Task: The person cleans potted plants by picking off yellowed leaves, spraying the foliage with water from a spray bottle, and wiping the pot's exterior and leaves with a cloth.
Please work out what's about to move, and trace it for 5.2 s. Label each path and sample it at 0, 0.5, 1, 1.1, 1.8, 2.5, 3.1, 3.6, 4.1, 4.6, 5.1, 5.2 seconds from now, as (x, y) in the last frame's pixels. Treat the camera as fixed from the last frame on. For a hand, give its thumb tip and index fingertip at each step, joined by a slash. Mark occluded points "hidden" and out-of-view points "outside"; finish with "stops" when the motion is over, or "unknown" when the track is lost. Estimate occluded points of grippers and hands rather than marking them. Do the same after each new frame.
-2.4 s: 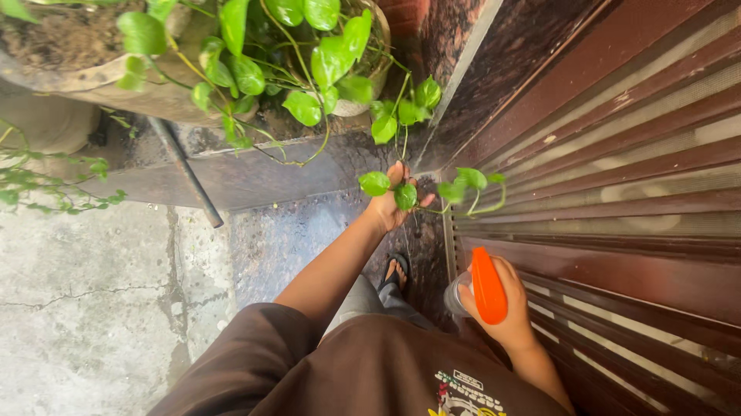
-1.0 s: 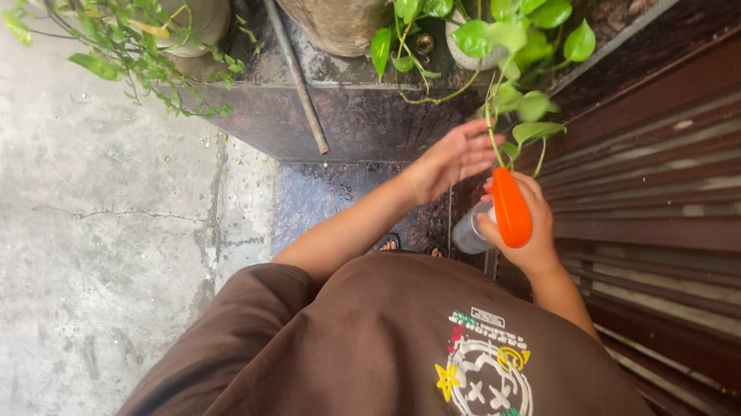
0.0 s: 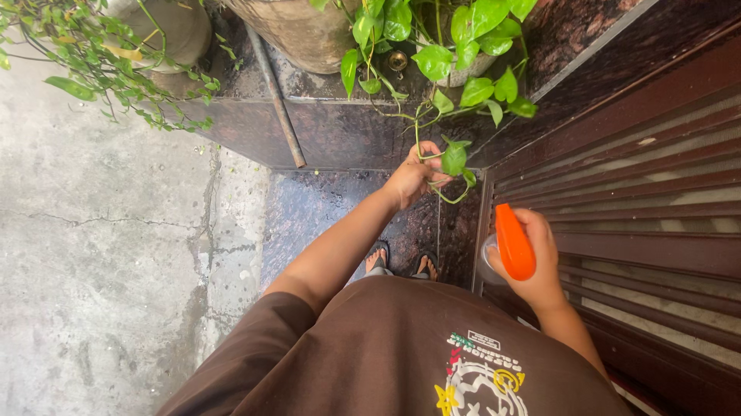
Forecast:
clear spray bottle with orange head: (508, 247) (485, 269) (482, 270) (478, 270) (481, 272) (494, 268) (489, 272) (499, 264) (499, 263) (512, 271) (527, 269) (526, 268)
trailing green pothos vine: (438, 133) (456, 147) (460, 145) (460, 143) (457, 140) (451, 128) (450, 123) (445, 132) (438, 137) (433, 142) (429, 152) (430, 155)
left hand: (436, 168)/(438, 153) (438, 177)/(439, 177) (448, 167)/(451, 170) (449, 168)/(450, 169) (449, 169)/(451, 168) (438, 169)/(439, 164) (444, 160)/(438, 158) (434, 167)/(430, 168) (429, 178)/(424, 176) (422, 183)/(418, 181) (415, 195)/(414, 195) (409, 198)/(411, 198)
right hand: (489, 249)/(512, 214) (471, 272)/(479, 244) (469, 271)/(474, 245) (465, 270)/(470, 242) (466, 276)/(472, 251) (478, 268)/(488, 243) (473, 278)/(481, 254) (482, 263)/(495, 237) (482, 262)/(492, 237) (498, 271)/(507, 242) (513, 266)/(526, 246) (513, 265)/(526, 242)

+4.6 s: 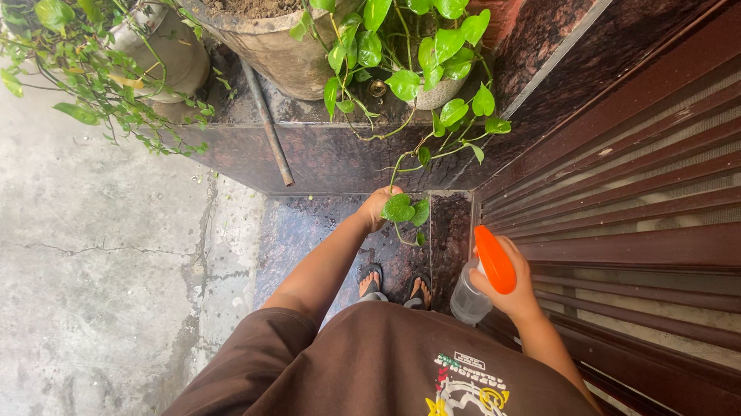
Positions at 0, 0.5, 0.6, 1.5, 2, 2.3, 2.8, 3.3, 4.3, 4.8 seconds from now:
clear spray bottle with orange head: (486, 273) (500, 271) (499, 269) (482, 253) (482, 237) (481, 234) (419, 132) (337, 108) (298, 129) (272, 113)
trailing green pothos vine: (415, 159) (412, 170) (413, 173) (452, 134) stops
left hand: (405, 198)/(402, 196) (399, 210)/(398, 210) (394, 213)/(396, 213) (405, 168)/(410, 167) (395, 185)/(403, 186) (396, 212)/(396, 195) (417, 188)/(410, 107) (356, 148)/(329, 56) (312, 145)/(274, 85) (306, 106)/(260, 59)
right hand: (472, 274)/(480, 245) (488, 269)/(498, 249) (487, 267)/(498, 244) (465, 254)/(472, 220) (467, 239)/(473, 206) (461, 235)/(464, 206) (388, 136)/(416, 83) (350, 190)/(367, 90) (315, 193)/(310, 108) (306, 177)/(305, 96)

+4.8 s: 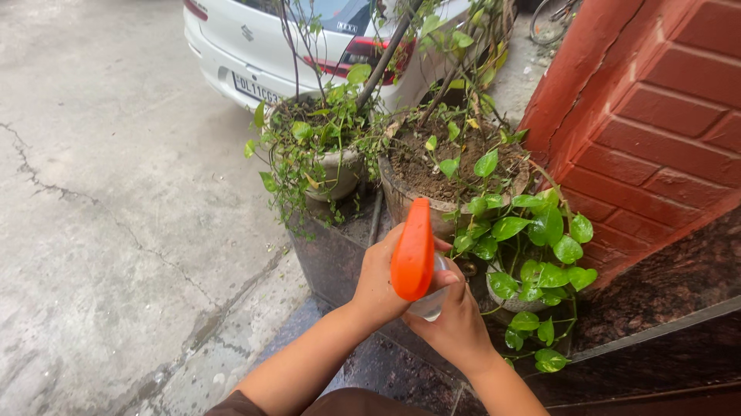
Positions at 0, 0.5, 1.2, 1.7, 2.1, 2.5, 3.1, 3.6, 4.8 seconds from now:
clear spray bottle with orange head: (417, 263) (444, 267) (407, 201) (366, 146) (365, 141) (396, 153) (422, 164) (413, 154) (343, 148)
left hand: (457, 279)/(436, 234) (493, 289)/(469, 241) (448, 206)/(426, 180) (397, 145)/(383, 132) (393, 148)/(384, 129) (425, 160)/(418, 140) (458, 166)/(444, 141) (454, 155)/(437, 126) (381, 146)/(355, 114)
right hand: (403, 315)/(440, 262) (425, 314)/(466, 257) (387, 262)/(437, 204) (342, 211)/(394, 161) (338, 202)/(393, 155) (371, 213)/(414, 169) (401, 224)/(435, 176) (401, 216)/(430, 163) (397, 73)/(383, 59)

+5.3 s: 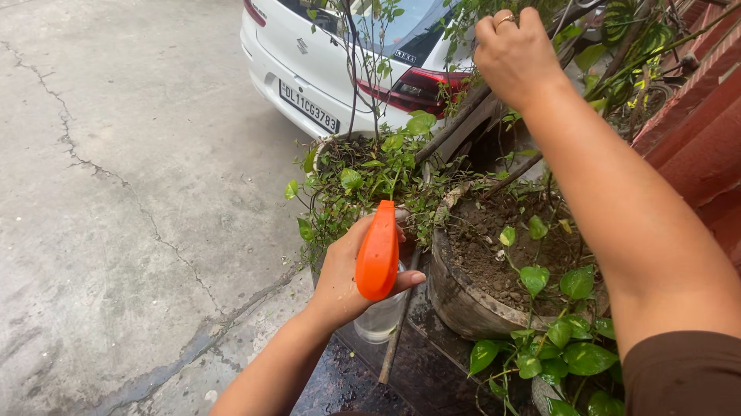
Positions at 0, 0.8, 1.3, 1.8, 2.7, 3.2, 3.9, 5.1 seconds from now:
clear spray bottle with orange head: (377, 269) (416, 278) (488, 305) (495, 320) (486, 326) (501, 336) (494, 340) (498, 349)
left hand: (421, 281)/(395, 213) (457, 294)/(442, 249) (534, 333)/(522, 279) (534, 347)/(523, 298) (528, 352)/(508, 304) (546, 365)/(520, 317) (538, 368)/(512, 323) (541, 383)/(520, 330)
right hand: (495, 52)/(503, 57) (426, 347)/(437, 257) (455, 361)/(483, 305) (548, 340)/(519, 310) (538, 308)/(529, 294) (638, 256)/(652, 241) (631, 207)/(620, 196) (655, 195)/(648, 192)

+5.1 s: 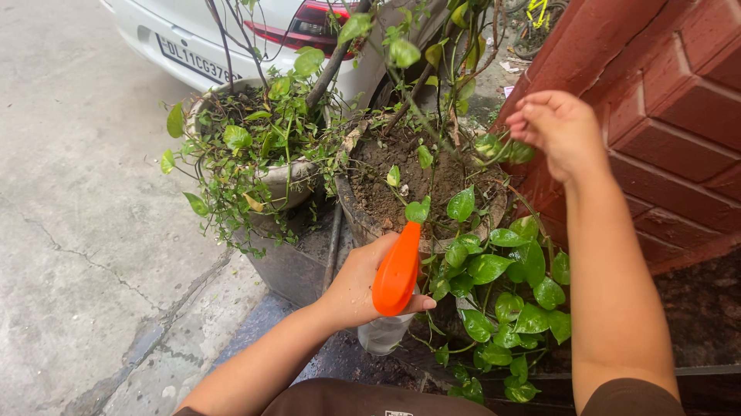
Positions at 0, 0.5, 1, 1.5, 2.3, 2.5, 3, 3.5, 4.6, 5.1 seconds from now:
clear spray bottle with orange head: (393, 287) (367, 291) (292, 300) (254, 355) (113, 326) (79, 303) (118, 255) (165, 212) (206, 238) (184, 219)
yellowed leaf: (254, 203) (254, 203) (254, 203) (254, 203) (254, 203) (254, 203) (251, 206) (265, 242) (275, 246) (279, 276)
left hand: (431, 308)/(413, 263) (405, 312)/(387, 267) (329, 314)/(313, 275) (296, 361)/(270, 322) (143, 340)/(133, 311) (103, 325)/(101, 300) (123, 278)/(136, 249) (168, 232)/(182, 209) (205, 254)/(231, 227) (178, 237)/(202, 219)
right hand: (529, 106)/(523, 104) (534, 148)/(537, 141) unknown

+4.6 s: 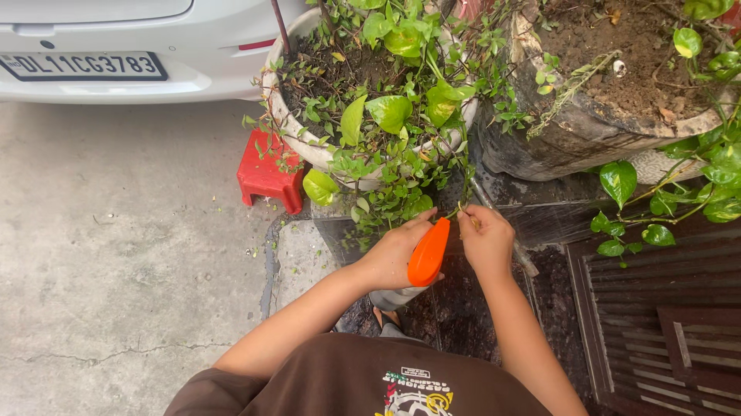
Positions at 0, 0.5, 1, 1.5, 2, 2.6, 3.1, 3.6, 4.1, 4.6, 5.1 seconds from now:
clear spray bottle with orange head: (421, 260) (398, 257) (363, 257) (356, 259) (355, 260) (300, 271) (310, 275) (322, 268) (273, 237) (259, 247) (273, 267)
yellowed leaf: (475, 222) (500, 249) (493, 229) (484, 206) (474, 180) (474, 180) (474, 180) (474, 180) (474, 180) (474, 180) hidden
left hand: (440, 278)/(441, 232) (416, 281)/(421, 243) (387, 285)/(384, 244) (378, 287)/(373, 244) (377, 288)/(372, 243) (329, 294)/(320, 257) (336, 300)/(328, 260) (349, 294)/(341, 253) (315, 238)/(289, 204) (282, 250)/(264, 218) (290, 279)/(279, 240)
right hand: (464, 214)/(466, 207) (485, 249)/(481, 235) (500, 155)/(500, 133) (431, 160)/(431, 154) (502, 177)/(509, 171) (397, 154)/(392, 145) (376, 147)/(375, 136) (394, 175)/(402, 176) (343, 231)/(340, 225) (284, 307)/(279, 231) (283, 310)/(289, 253)

